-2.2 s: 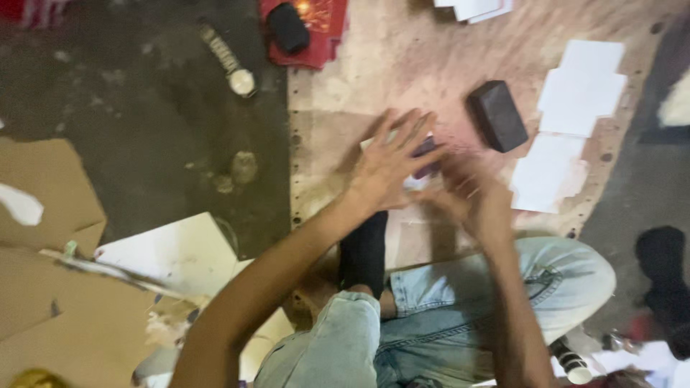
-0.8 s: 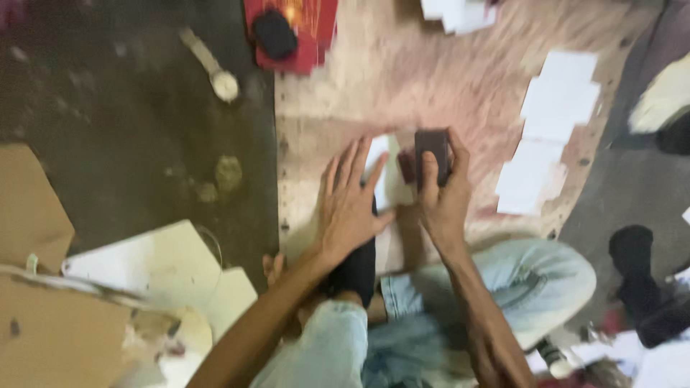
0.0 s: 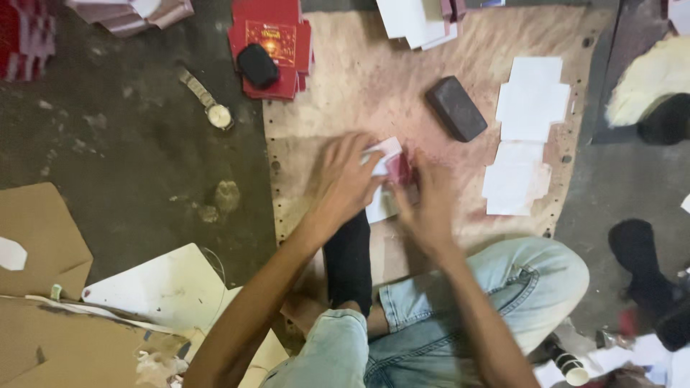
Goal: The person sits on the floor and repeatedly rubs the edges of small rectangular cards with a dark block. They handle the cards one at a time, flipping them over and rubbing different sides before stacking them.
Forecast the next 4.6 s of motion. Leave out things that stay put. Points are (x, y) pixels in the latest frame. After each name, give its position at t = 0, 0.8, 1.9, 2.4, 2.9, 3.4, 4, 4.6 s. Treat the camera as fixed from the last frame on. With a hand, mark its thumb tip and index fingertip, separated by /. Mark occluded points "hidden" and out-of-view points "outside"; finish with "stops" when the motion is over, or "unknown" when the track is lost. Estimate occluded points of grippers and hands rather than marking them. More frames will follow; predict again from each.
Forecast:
small bunch of red and white die-cut cards: (385, 176) (387, 204) (390, 184) (366, 189) (364, 186) (370, 175) (350, 192) (381, 186)
left hand: (390, 179)/(385, 154) (368, 211)/(362, 182) (379, 210)/(386, 185) (377, 194)/(368, 184) (363, 198)/(367, 188) (378, 182)/(388, 175) (338, 200)/(346, 192) (393, 195)/(374, 170)
right hand: (416, 169)/(427, 142) (412, 206)/(431, 182) (415, 187)/(425, 182) (376, 206)/(378, 198) (373, 210)/(378, 191) (388, 204)/(393, 188) (359, 214)/(359, 191) (413, 214)/(404, 181)

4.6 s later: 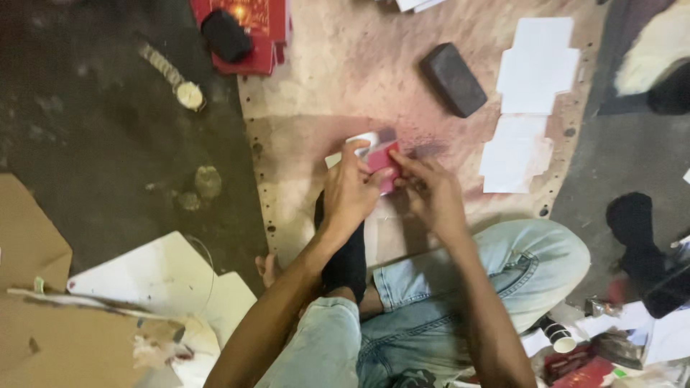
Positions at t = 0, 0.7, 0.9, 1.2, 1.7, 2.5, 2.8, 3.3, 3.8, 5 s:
dark rectangular block: (453, 80) (453, 80) (453, 80) (453, 80) (453, 80) (453, 80) (453, 80) (454, 63) (401, 148) (461, 77)
small bunch of red and white die-cut cards: (372, 163) (376, 158) (374, 155) (383, 160) (377, 154) (374, 152) (373, 155) (375, 154) (366, 149) (385, 156)
left hand: (384, 173)/(364, 146) (390, 162)/(360, 134) (387, 163)/(363, 131) (394, 171)/(362, 140) (391, 162)/(367, 134) (382, 224)/(394, 172) (385, 223)/(389, 168) (390, 218)/(392, 168) (385, 211)/(379, 169) (401, 172)/(380, 111)
right hand: (406, 191)/(397, 157) (471, 73)/(497, 53) (434, 79)/(449, 63) (491, 94)/(508, 79) (436, 129)/(448, 121) (420, 167)/(445, 154) (399, 103)/(427, 95) (432, 81)/(474, 40) (409, 143)/(430, 117) (407, 174)/(406, 155)

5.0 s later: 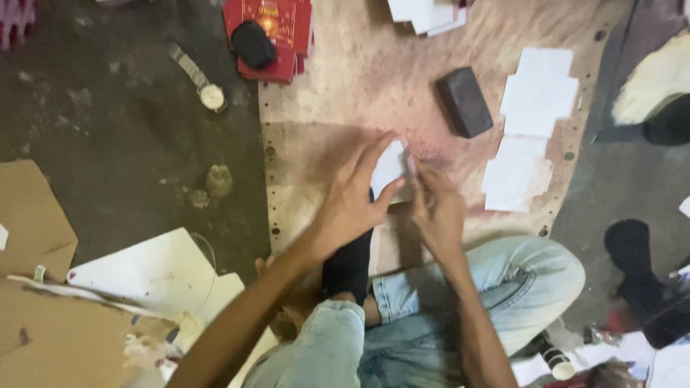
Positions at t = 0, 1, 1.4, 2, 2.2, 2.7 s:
small bunch of red and white die-cut cards: (389, 172) (361, 208) (363, 211) (373, 173) (365, 178) (361, 172)
left hand: (403, 187)/(387, 129) (329, 229)/(356, 202) (331, 232)/(352, 203) (367, 196)/(361, 173) (377, 187)/(365, 176) (357, 182)/(350, 170)
right hand: (409, 191)/(409, 174) (380, 235)/(375, 168) (388, 225)/(413, 189) (397, 197)/(400, 185) (373, 200)/(375, 195) (373, 196)/(375, 165)

